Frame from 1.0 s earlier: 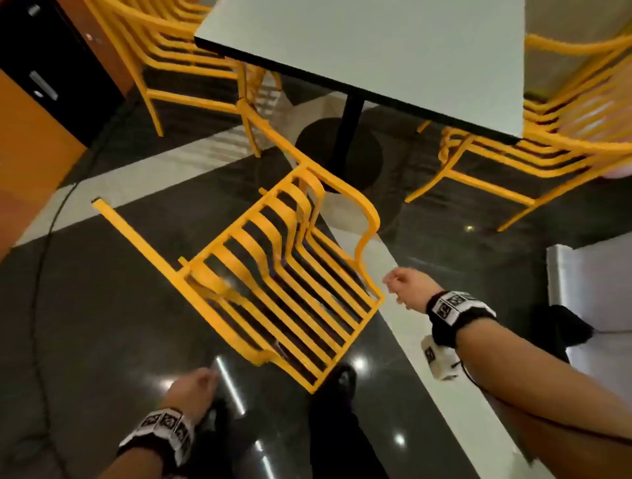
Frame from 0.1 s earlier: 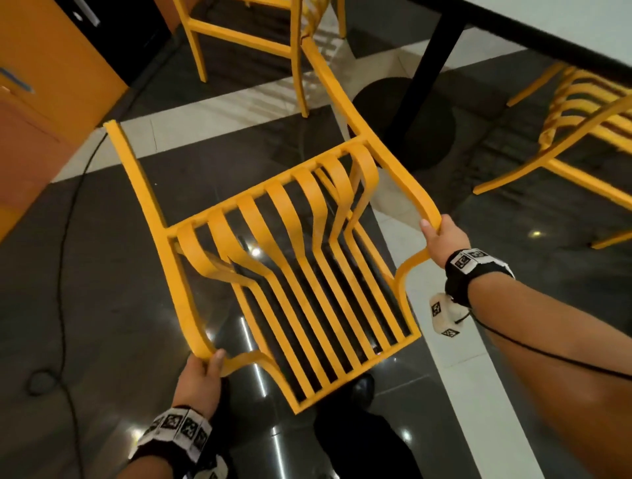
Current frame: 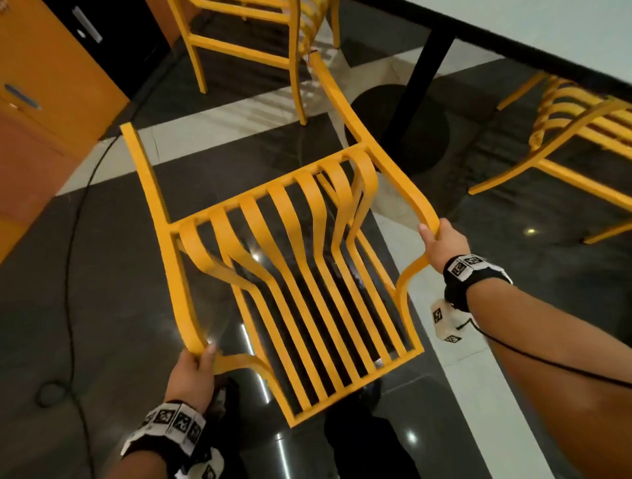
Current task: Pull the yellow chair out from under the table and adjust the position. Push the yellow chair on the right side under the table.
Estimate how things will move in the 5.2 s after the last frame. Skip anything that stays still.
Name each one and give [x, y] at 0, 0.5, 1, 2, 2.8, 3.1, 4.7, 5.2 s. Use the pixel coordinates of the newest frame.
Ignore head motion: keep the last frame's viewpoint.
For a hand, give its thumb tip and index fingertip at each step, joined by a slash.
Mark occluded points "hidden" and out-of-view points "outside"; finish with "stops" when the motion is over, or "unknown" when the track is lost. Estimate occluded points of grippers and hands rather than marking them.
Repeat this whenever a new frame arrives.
yellow slatted armchair: [291, 274] [222, 332] [218, 364] [271, 309] [321, 179] [339, 166] [416, 110] outside
left hand: [211, 344]/[210, 353] [85, 272]/[83, 288] [107, 255]/[111, 215] [110, 362]/[104, 357] [172, 165]/[194, 153] [193, 146]/[212, 141] [325, 168]/[352, 115] unknown
right hand: [421, 222]/[430, 237] [412, 295]/[424, 320] [461, 306]/[470, 343] [355, 421]/[373, 397] [394, 282]/[422, 295] [416, 270]/[439, 276] [609, 289]/[610, 283] unknown

